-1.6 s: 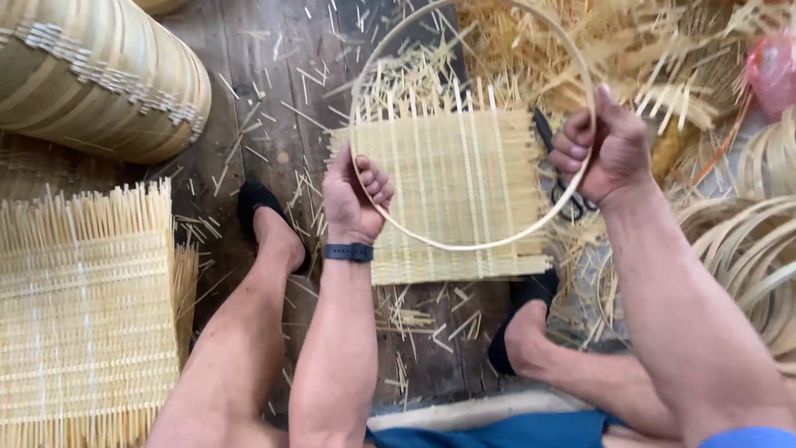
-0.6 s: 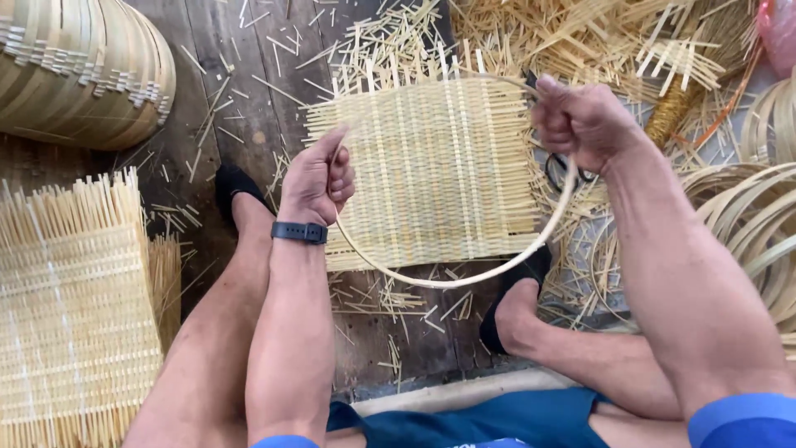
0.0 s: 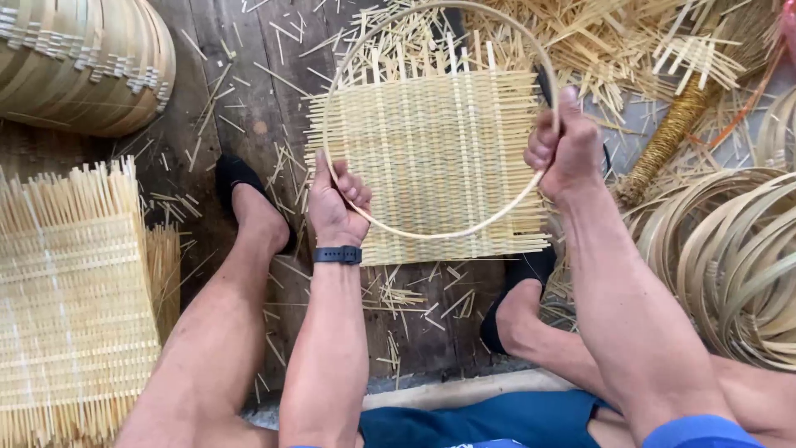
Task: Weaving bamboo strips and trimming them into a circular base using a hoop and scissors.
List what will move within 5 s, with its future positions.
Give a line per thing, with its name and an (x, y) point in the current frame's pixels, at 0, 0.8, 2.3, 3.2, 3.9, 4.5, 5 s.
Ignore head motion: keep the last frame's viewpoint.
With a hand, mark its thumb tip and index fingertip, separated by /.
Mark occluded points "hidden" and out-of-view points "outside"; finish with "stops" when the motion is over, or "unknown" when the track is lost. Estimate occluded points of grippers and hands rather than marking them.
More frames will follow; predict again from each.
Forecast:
thin bamboo hoop: (440, 119) (431, 163) (444, 173) (441, 171) (437, 192) (431, 171) (435, 189)
woven bamboo mat: (429, 164) (429, 164) (448, 127) (451, 115) (459, 147) (421, 117) (432, 182)
left hand: (311, 152)/(332, 167) (349, 177)/(344, 170) (427, 88)/(421, 71) (423, 86)/(416, 105) (422, 97)/(401, 114) (353, 114)/(347, 133) (339, 141)/(340, 158)
right hand: (574, 86)/(554, 118) (508, 153)/(517, 148) (409, 258)/(408, 206) (440, 90)/(443, 90) (469, 103)/(469, 115) (363, 103)/(393, 111) (466, 88)/(471, 75)

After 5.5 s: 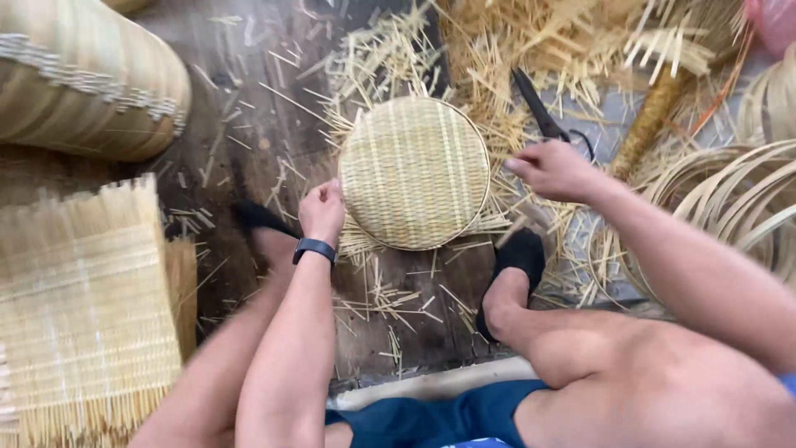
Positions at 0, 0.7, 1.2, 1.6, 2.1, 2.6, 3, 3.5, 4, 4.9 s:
thin bamboo hoop: (414, 173) (423, 192) (443, 180) (435, 188) (418, 191) (417, 192) (418, 190) (421, 192) (424, 191) (422, 204)
woven bamboo mat: (414, 173) (423, 192) (433, 183) (431, 188) (418, 191) (417, 192) (418, 190) (421, 192) (422, 191) (419, 201)
round dark wooden mold: hidden hidden (441, 177) (435, 186) (418, 190) (417, 191) (418, 189) (421, 191) (424, 190) (422, 203)
large black scissors: (552, 131) (552, 131) (552, 131) (552, 131) (544, 156) (538, 146) (531, 156) (497, 159) stops
left hand: (336, 183)/(333, 189) (342, 178)/(351, 190) (327, 173)/(357, 171) (433, 169)/(362, 177) (449, 194)/(379, 161) (449, 193)/(384, 155) (446, 199)/(385, 152) (446, 216)/(404, 148) (432, 234)/(425, 152) (440, 178)/(375, 172)
right hand: (509, 167)/(518, 173) (474, 118)/(475, 143) (537, 140)/(506, 148) (538, 173)/(549, 163) (547, 196)/(568, 176) (517, 190)/(507, 199) (515, 191)/(533, 201) (518, 169)/(532, 170) (531, 169)/(538, 162) (515, 166)/(526, 161)

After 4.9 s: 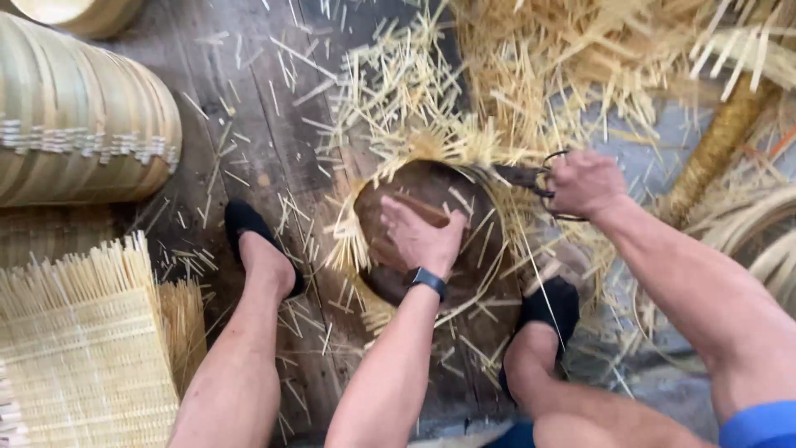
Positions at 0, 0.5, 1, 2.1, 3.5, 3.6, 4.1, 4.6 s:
large black scissors: (525, 178) (519, 174) (515, 178) (480, 171) (480, 164) (474, 167) (627, 106) (614, 119)
left hand: (449, 206)/(374, 202) (468, 236)/(405, 191) (460, 261)/(434, 193) (438, 276)/(466, 239) (473, 261)/(423, 202) (467, 269)/(427, 204) (457, 278)/(437, 205) (422, 228)/(393, 182)
right hand: (543, 180)/(557, 173) (555, 181)/(571, 173) (548, 191)/(562, 173) (522, 176)/(533, 175) (523, 181)/(530, 155) (519, 182)/(524, 159) (605, 106)/(627, 102) (613, 220)/(614, 216)

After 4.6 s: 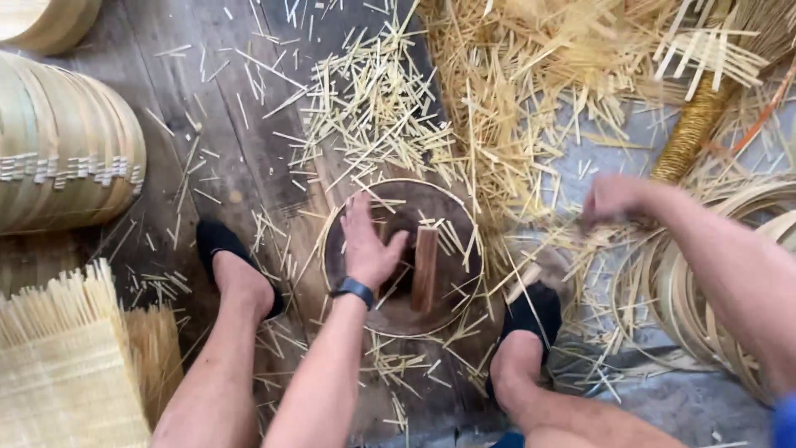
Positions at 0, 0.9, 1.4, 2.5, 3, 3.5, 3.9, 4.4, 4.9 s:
thin bamboo hoop: (403, 258) (413, 258) (409, 258) (415, 245) (417, 194) (418, 205) (379, 170) (382, 162) (390, 192)
round dark wooden mold: (403, 258) (424, 249) (411, 250) (381, 263) (395, 212) (395, 228) (341, 233) (358, 211) (454, 317)
large black scissors: (582, 118) (555, 146) stops
left hand: (403, 236)/(370, 192) (440, 190)/(427, 182) (435, 180)/(423, 173) (348, 270)/(347, 273) (394, 266)/(386, 267) (391, 268)/(387, 271) (341, 258)/(317, 248) (325, 162)/(331, 146) (324, 190)/(315, 165)
right hand: (592, 215)/(594, 211) (488, 237)/(493, 230) (480, 233)/(491, 234) (481, 250)/(495, 248) (489, 214)/(495, 214) (475, 215)/(495, 201) (395, 184)/(409, 172) (378, 204)/(377, 177) (468, 252)/(455, 233)

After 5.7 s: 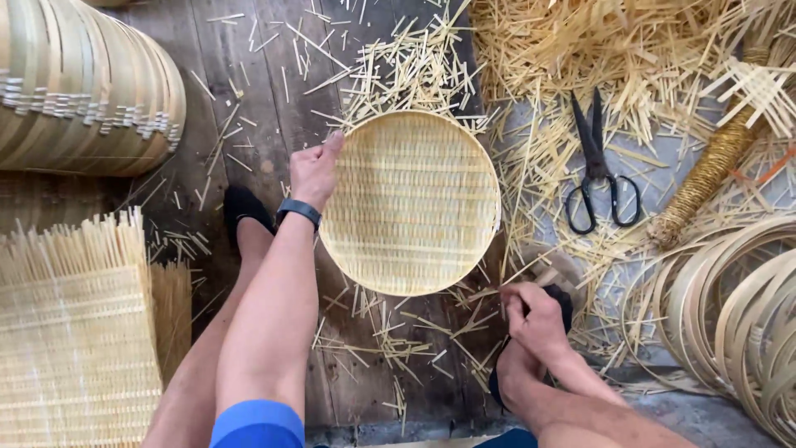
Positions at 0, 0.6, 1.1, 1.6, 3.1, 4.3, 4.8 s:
thin bamboo hoop: (408, 203) (426, 129) outside outside hidden hidden hidden
woven bamboo mat: (408, 203) (426, 129) outside outside hidden hidden hidden
round dark wooden mold: (432, 229) (380, 196) (380, 196) (380, 196) (380, 196) (380, 196) hidden
woven bamboo mat: (68, 342) (68, 342) (68, 342) (68, 342) outside outside (399, 203)
left hand: (338, 133)/(333, 165) (413, 231)/(423, 207) (206, 174)/(198, 138) (159, 200)/(137, 169) (195, 289)/(123, 266) (79, 372)/(103, 362) (411, 305)/(418, 278)
right hand: (510, 295)/(501, 285) (515, 276)/(509, 272) (527, 277)/(521, 274) (534, 272)/(527, 269) (499, 272)/(491, 269) (501, 272)/(494, 267) (537, 183)/(517, 188)

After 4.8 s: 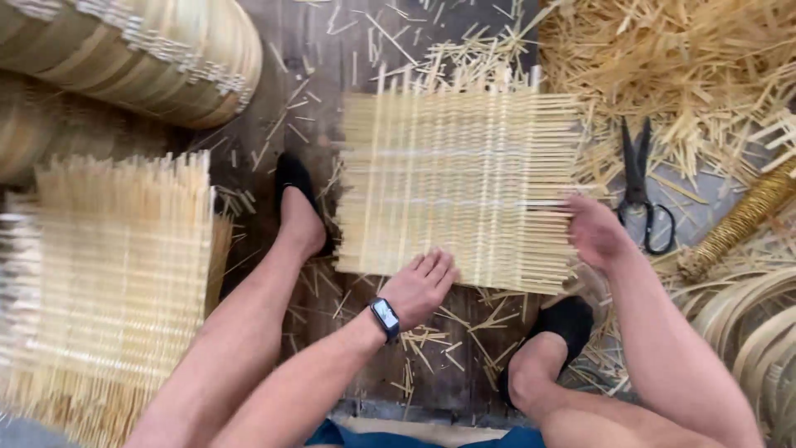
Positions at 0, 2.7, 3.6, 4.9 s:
woven bamboo mat: (458, 184) (470, 217) (462, 221) (462, 221)
thin bamboo hoop: hidden outside outside (490, 160)
left hand: (441, 286)/(453, 263) (446, 284)/(449, 284) (522, 357)/(502, 346) (358, 162)/(372, 190)
right hand: (579, 201)/(558, 203) outside outside (643, 147)/(626, 129)

